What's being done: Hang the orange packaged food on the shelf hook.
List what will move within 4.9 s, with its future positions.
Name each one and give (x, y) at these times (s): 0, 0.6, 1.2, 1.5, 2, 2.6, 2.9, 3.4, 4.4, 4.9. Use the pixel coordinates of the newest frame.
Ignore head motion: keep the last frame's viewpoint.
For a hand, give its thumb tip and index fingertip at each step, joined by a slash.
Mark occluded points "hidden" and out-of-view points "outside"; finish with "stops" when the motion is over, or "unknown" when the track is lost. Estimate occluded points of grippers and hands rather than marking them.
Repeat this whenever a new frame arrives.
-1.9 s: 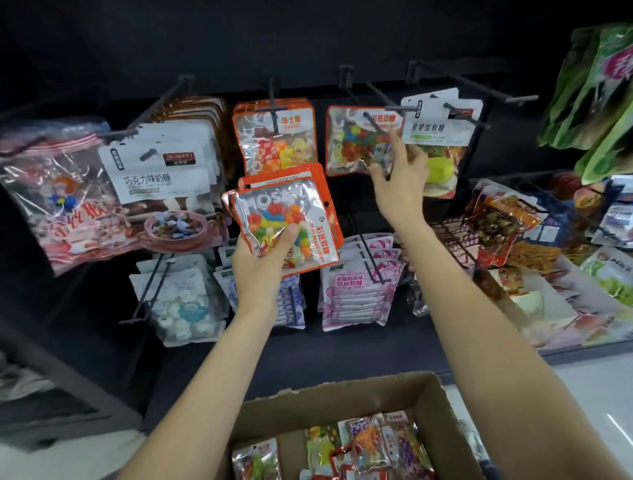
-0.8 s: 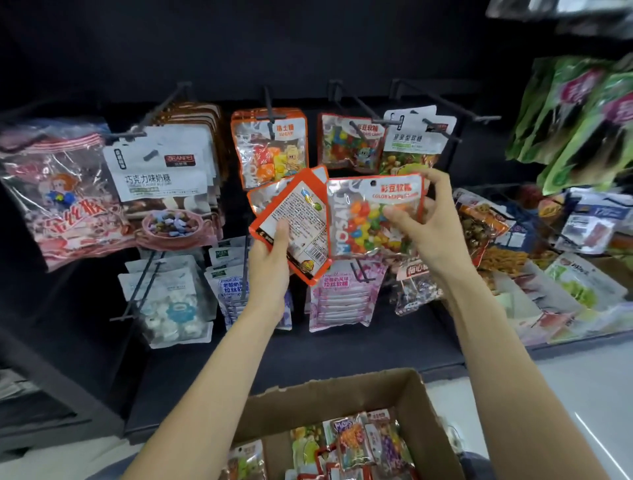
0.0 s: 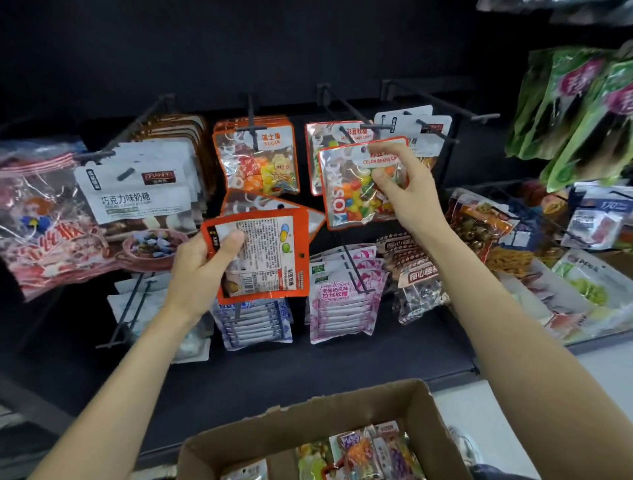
orange jelly bean packet: (362, 184) (356, 156) (338, 154) (338, 154) (338, 154) (338, 154) (338, 154) hidden hidden hidden
orange jelly bean packet: (260, 254) (330, 217) (338, 218) (350, 229) (380, 223) (356, 184) (354, 181) (338, 153) stops
orange packet of purple and orange chews: (269, 204) (322, 167) (314, 222) (332, 240) (276, 216) (325, 227) (329, 227) (294, 226) (260, 177) (255, 165)
left hand: (244, 227)/(256, 230) (313, 186)/(321, 190) (323, 216)/(322, 204) (361, 260)/(344, 215) (267, 213)/(247, 187) (334, 194)/(296, 150) (336, 187)/(321, 158) (299, 220)/(281, 179) (266, 182)/(225, 138) (257, 210)/(228, 162)
right hand: (376, 170)/(370, 150) (372, 163)/(361, 140) (348, 197)/(341, 205) (348, 233)/(353, 216) (390, 211)/(391, 192) (376, 175)/(396, 150) (376, 172)/(380, 147) (354, 165)/(369, 141) (275, 171)/(283, 135) (285, 209)/(276, 181)

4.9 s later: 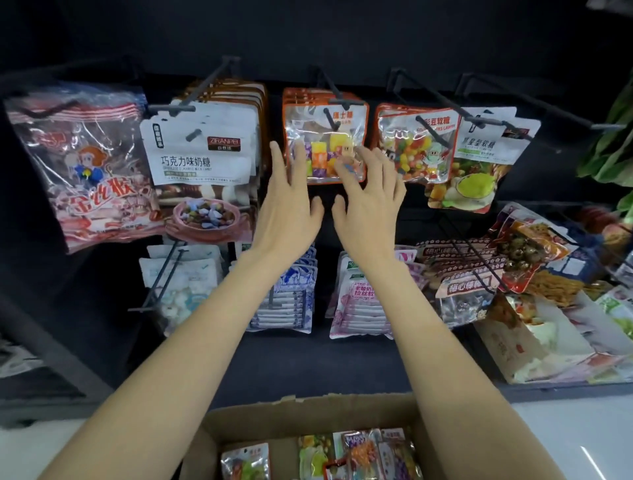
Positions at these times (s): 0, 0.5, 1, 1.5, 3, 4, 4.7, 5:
orange packet of yellow and green chews: hidden outside outside outside outside (348, 434) (399, 175) (394, 139)
orange jelly bean packet: hidden hidden hidden hidden hidden hidden (434, 238) (437, 184)
orange jelly bean packet: hidden hidden hidden hidden (373, 476) (316, 467) (363, 262) (392, 235)
left hand: (317, 193)/(297, 135) (222, 412)/(226, 388) (183, 459)/(193, 418) (180, 462)/(193, 418) outside (319, 427)/(331, 418) (404, 190)/(393, 192) (412, 138)/(397, 149)
right hand: (346, 196)/(341, 164) (318, 452)/(304, 434) outside/(324, 479) outside (378, 428)/(370, 419) (394, 390)/(376, 392) (458, 202)/(489, 173) (476, 150)/(467, 140)

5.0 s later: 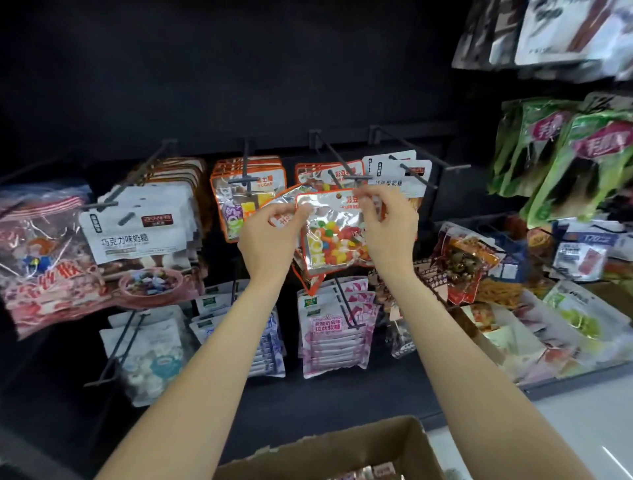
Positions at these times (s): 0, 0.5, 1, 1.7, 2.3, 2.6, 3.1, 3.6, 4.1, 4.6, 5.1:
orange packet of yellow and green chews: (291, 203) (305, 246) (305, 253) (283, 312) (289, 272) (246, 232) (252, 217) (254, 210) stops
orange jelly bean packet: (334, 233) (345, 229) (336, 221) (325, 198) (325, 198) (325, 198) (325, 198) (325, 198) (325, 198) (325, 198) hidden
orange jelly bean packet: (310, 279) (315, 280) (309, 280) (233, 340) (222, 325) (218, 303) (215, 289) (213, 292) (343, 255) (347, 230) (331, 192)
left hand: (309, 198)/(302, 208) (321, 207)/(317, 218) (304, 215)/(306, 223) (279, 295)/(270, 247) (218, 289)/(231, 282) (222, 239)/(226, 246) (210, 235)/(215, 237) (225, 275)/(209, 256) (322, 251)/(306, 207) (328, 224)/(321, 195) (323, 212)/(311, 176)
right hand: (366, 199)/(357, 193) (360, 204)/(357, 190) (346, 202)/(351, 181) (276, 300)/(287, 252) (302, 252)/(313, 232) (267, 212)/(264, 190) (258, 204)/(269, 181) (246, 248)/(254, 252) (375, 216)/(363, 216) (368, 193)/(359, 191) (330, 229)/(331, 195)

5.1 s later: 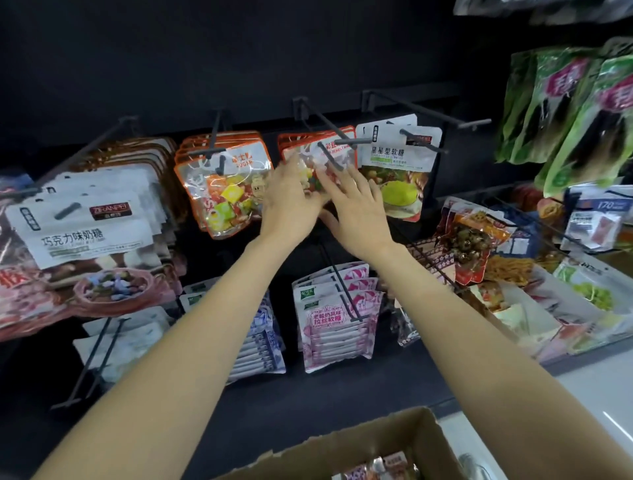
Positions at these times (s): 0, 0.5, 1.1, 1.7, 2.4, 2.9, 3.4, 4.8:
orange packet of orange chews: hidden outside outside outside outside outside (355, 479) (387, 436)
orange jelly bean packet: hidden outside outside outside outside outside outside (284, 464)
left hand: (314, 189)/(298, 148) (293, 351)/(298, 344) (264, 479)/(264, 453) outside/(260, 459) outside/(260, 457) outside/(260, 456) outside/(295, 444) outside/(246, 470)
right hand: (323, 210)/(322, 170) (360, 348)/(350, 334) outside outside outside outside outside/(349, 474) (396, 458)/(412, 412)

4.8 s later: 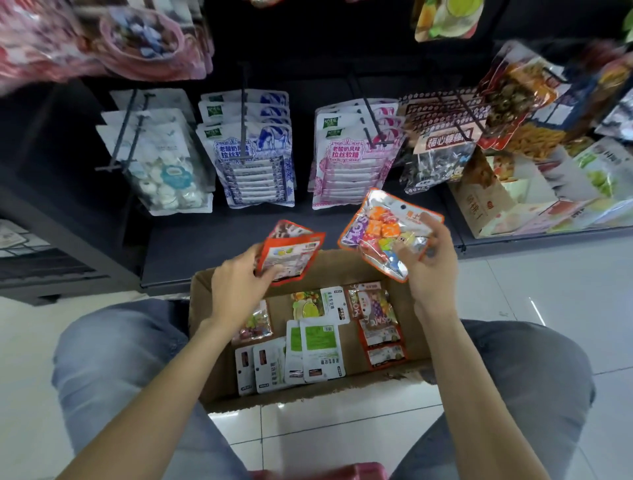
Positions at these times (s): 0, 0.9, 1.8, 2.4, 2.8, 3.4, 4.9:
orange packet of orange chews: (389, 235) outside outside outside stops
orange jelly bean packet: (293, 258) (263, 25) (199, 51) (348, 46) (381, 12) outside outside
orange jelly bean packet: (286, 232) outside outside outside (339, 31) outside outside
left hand: (278, 264)/(269, 245) outside (186, 47)/outside (344, 15)/outside (342, 36)/outside (406, 5)/outside outside
right hand: (395, 245)/(416, 216) outside outside (365, 110)/(350, 19) unknown

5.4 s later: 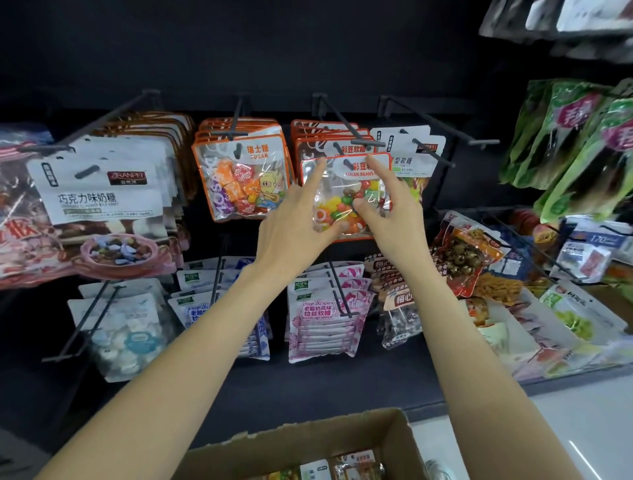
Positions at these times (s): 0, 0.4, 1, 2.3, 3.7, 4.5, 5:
orange jelly bean packet: (348, 197) (332, 174) hidden hidden hidden hidden hidden
orange packet of purple and green chews: hidden hidden hidden outside outside (274, 479) outside
orange jelly bean packet: hidden hidden (346, 479) (346, 479) outside outside outside
left hand: (350, 216)/(322, 153) (331, 248)/(318, 196) (265, 446)/(270, 422) outside outside outside outside
right hand: (358, 197)/(370, 154) (347, 193)/(359, 162) (347, 469)/(344, 458) outside outside outside outside

